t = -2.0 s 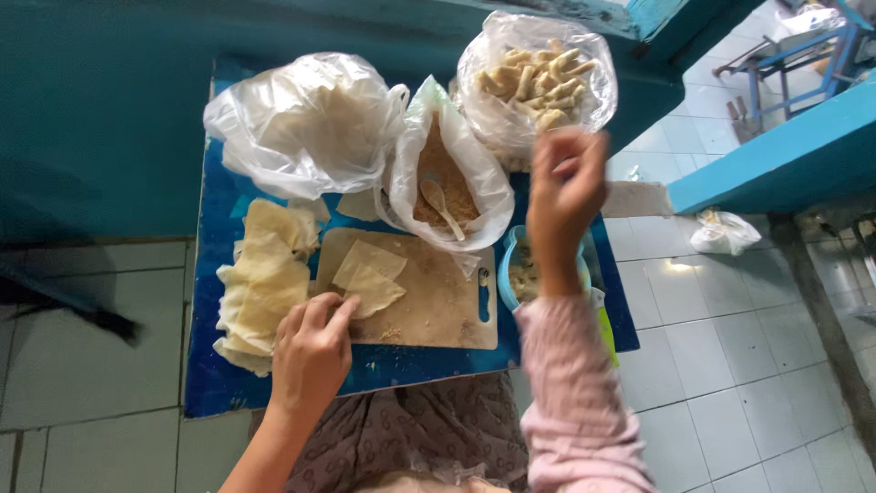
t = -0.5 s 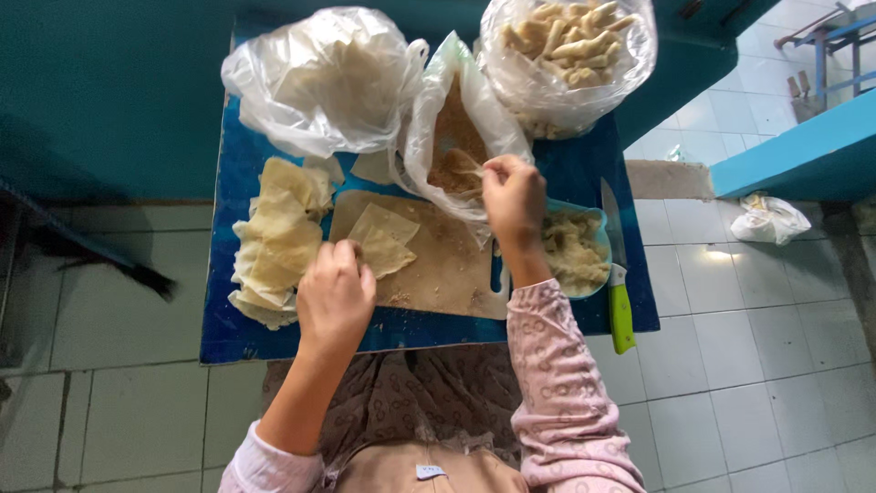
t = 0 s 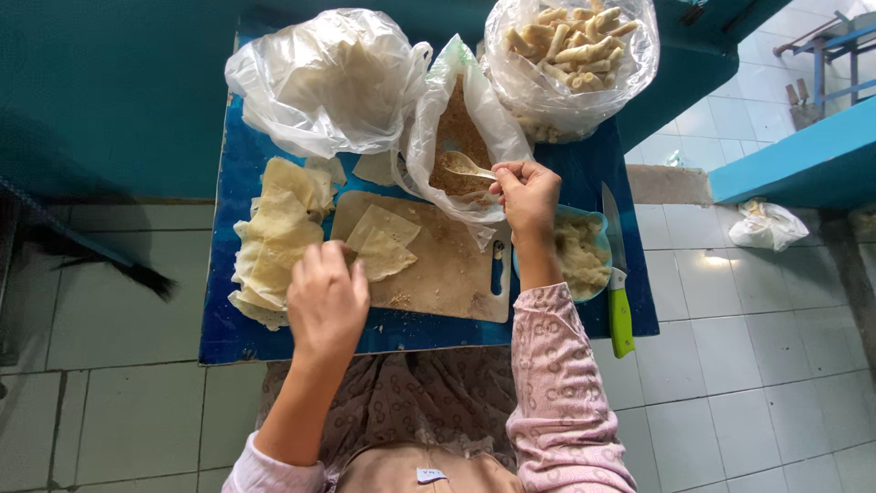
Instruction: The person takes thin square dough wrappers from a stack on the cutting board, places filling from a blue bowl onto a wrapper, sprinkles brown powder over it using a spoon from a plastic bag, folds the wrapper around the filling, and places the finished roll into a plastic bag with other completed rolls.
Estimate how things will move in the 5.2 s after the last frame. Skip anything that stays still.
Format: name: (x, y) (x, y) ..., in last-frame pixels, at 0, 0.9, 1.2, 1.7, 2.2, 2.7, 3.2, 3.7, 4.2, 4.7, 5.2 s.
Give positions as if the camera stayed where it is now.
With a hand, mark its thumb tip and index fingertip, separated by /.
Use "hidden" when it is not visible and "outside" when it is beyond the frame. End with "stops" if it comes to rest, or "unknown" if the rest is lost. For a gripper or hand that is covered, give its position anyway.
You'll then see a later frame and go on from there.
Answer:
white plastic spoon: (468, 167) (415, 243) (397, 266) (457, 146) stops
left hand: (362, 264)/(344, 257) (365, 266)/(354, 248) (369, 270)/(356, 247) (384, 261)/(373, 244) (382, 276)/(379, 268) (380, 279)/(380, 266) (384, 258)/(373, 254) (378, 265)/(372, 262) (372, 265)/(372, 260) (367, 240)/(363, 238) (365, 267)/(367, 247)
right hand: (499, 170)/(494, 171) (453, 244)/(445, 241) (429, 310)/(415, 286) (478, 209)/(470, 181) (413, 257)/(413, 251) (409, 283)/(399, 268) (398, 264)/(403, 260) (397, 275)/(397, 263) (395, 269)/(393, 256) (396, 258)/(392, 249) (402, 257)/(393, 239)

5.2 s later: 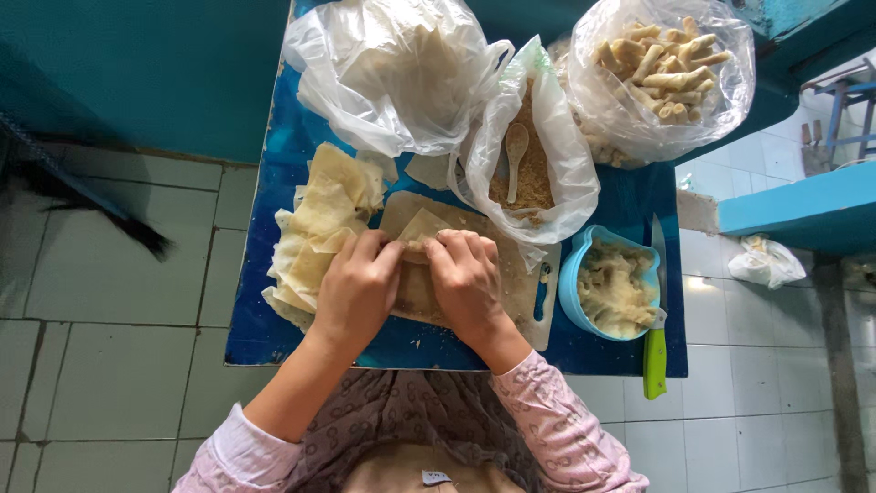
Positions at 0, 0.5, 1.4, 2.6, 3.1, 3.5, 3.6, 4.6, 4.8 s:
white plastic spoon: (516, 155) (516, 155) (516, 155) (487, 138) (488, 148) (497, 210) (479, 229) (516, 169) (518, 151)
rounded dough wrapper: hidden hidden (427, 246) (427, 246) (427, 246) (427, 246) (427, 246) (440, 259) (438, 260)
left hand: (394, 265)/(399, 245) (406, 264)/(411, 243) (399, 233)/(385, 230) (415, 250)/(409, 231) (406, 253)/(399, 225) (404, 252)/(394, 222) (405, 252)/(395, 222) (421, 261)/(418, 235) (429, 273)/(424, 254)
right hand: (433, 259)/(427, 240) (438, 250)/(437, 228) (553, 173)/(546, 173) (503, 162)/(505, 154) (509, 157)/(506, 157) (526, 230)/(523, 225) (513, 251)/(510, 247) (534, 233)/(540, 197) (468, 254)/(480, 246)

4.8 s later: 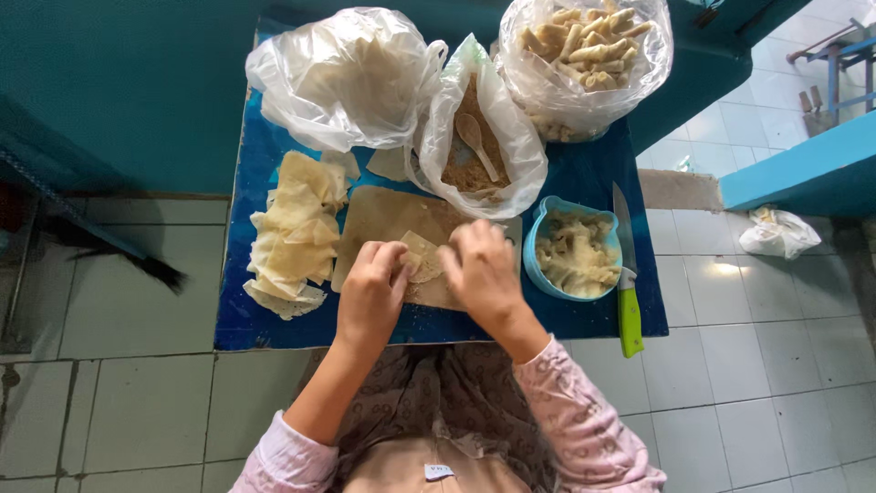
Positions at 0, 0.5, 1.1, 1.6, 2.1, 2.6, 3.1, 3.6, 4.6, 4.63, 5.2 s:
rounded dough wrapper: (422, 257) (416, 261) (417, 261) (421, 256) (417, 258) (412, 280) (419, 267) (413, 253) hidden hidden hidden
left hand: (409, 267)/(402, 250) (411, 273)/(404, 259) (412, 290)/(410, 273) (414, 266)/(408, 260) (408, 262)/(401, 255) (399, 288)/(396, 284) (390, 286)/(403, 242) (309, 292)/(309, 243) (316, 283)/(301, 249) (317, 284)/(303, 249) (346, 289)/(333, 239)
right hand: (445, 245)/(455, 236) (433, 261)/(432, 245) (437, 281)/(432, 270) (427, 268)/(432, 262) (427, 260)/(432, 255) (420, 289)/(424, 283) (433, 285)/(425, 247) (422, 272)/(419, 236) (489, 206)/(480, 184) (481, 225)/(471, 202) (426, 323)/(407, 284)

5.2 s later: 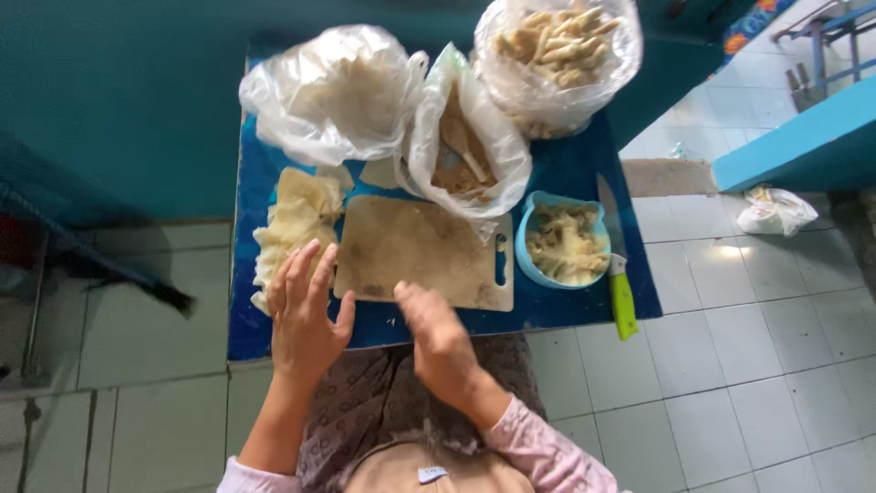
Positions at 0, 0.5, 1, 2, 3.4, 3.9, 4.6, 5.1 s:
clear plastic bag of rolls: (558, 55) (558, 55) (558, 55) (575, 27) (583, 25) stops
left hand: (349, 297)/(332, 249) (331, 290)/(306, 253) (455, 71)/(444, 42) outside (354, 89)/(325, 15) (286, 265)/(271, 246) (279, 274)/(271, 264) (305, 270)/(330, 243)
right hand: (429, 324)/(407, 287) (427, 315)/(420, 278) (610, 66)/(639, 41) (685, 10)/outside (666, 152)/(701, 96) (372, 237)/(371, 230) (323, 261)/(318, 254) (360, 291)/(338, 279)

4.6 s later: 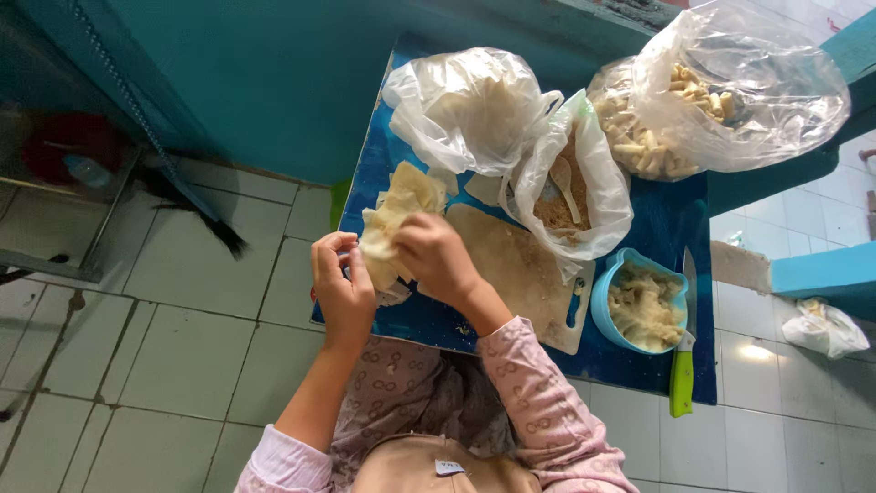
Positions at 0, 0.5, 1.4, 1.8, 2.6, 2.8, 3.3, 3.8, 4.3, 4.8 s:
thin pale dough wrapper: (385, 238) (400, 255) (444, 238) (431, 221) (464, 277) (464, 287) (473, 241) stops
small bunch of dough wrappers: hidden hidden hidden hidden hidden hidden hidden (399, 249) (407, 221) (400, 237)
left hand: (357, 252)/(353, 241) (387, 257)/(413, 237) (443, 243)/(431, 211) (413, 217)/(432, 215) (438, 270)/(454, 257) (454, 280)/(463, 266) (453, 240)/(453, 221) (379, 268)/(376, 255) (407, 227)/(405, 213) (364, 234)/(388, 230)
right hand: (398, 251)/(395, 244) (431, 291)/(418, 274) (476, 237)/(478, 221) (474, 225)/(476, 218) (481, 287)/(480, 267) (473, 282)/(472, 277) (486, 241)/(487, 234) (415, 250)/(418, 235) (426, 217)/(417, 213) (437, 213)/(433, 208)

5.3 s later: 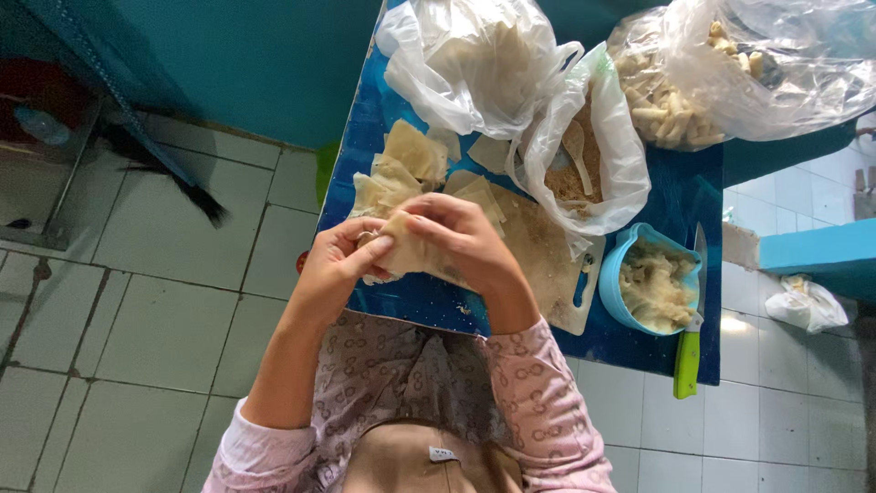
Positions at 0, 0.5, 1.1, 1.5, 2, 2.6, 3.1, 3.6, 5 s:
thin square dough wrapper: hidden hidden hidden hidden hidden hidden (469, 248) (526, 264) (508, 263)
small bunch of dough wrappers: (402, 242) (419, 258) (402, 263) (416, 261) (422, 258) (421, 266) (372, 255) (422, 281) (409, 294)
left hand: (384, 240)/(395, 234) (408, 261)/(422, 242) (406, 259)/(411, 251) (420, 267)/(417, 255) (422, 273)/(421, 258) (398, 264)/(406, 263) (335, 245)/(349, 241) (421, 275)/(419, 254) (405, 289)/(406, 276)
right hand: (413, 224)/(401, 217) (437, 252)/(442, 243) (421, 272)/(419, 260) (433, 261)/(423, 259) (440, 260)/(431, 261) (455, 262)/(448, 261) (514, 249)/(509, 257) (501, 288)/(511, 275) (503, 283)/(503, 271)

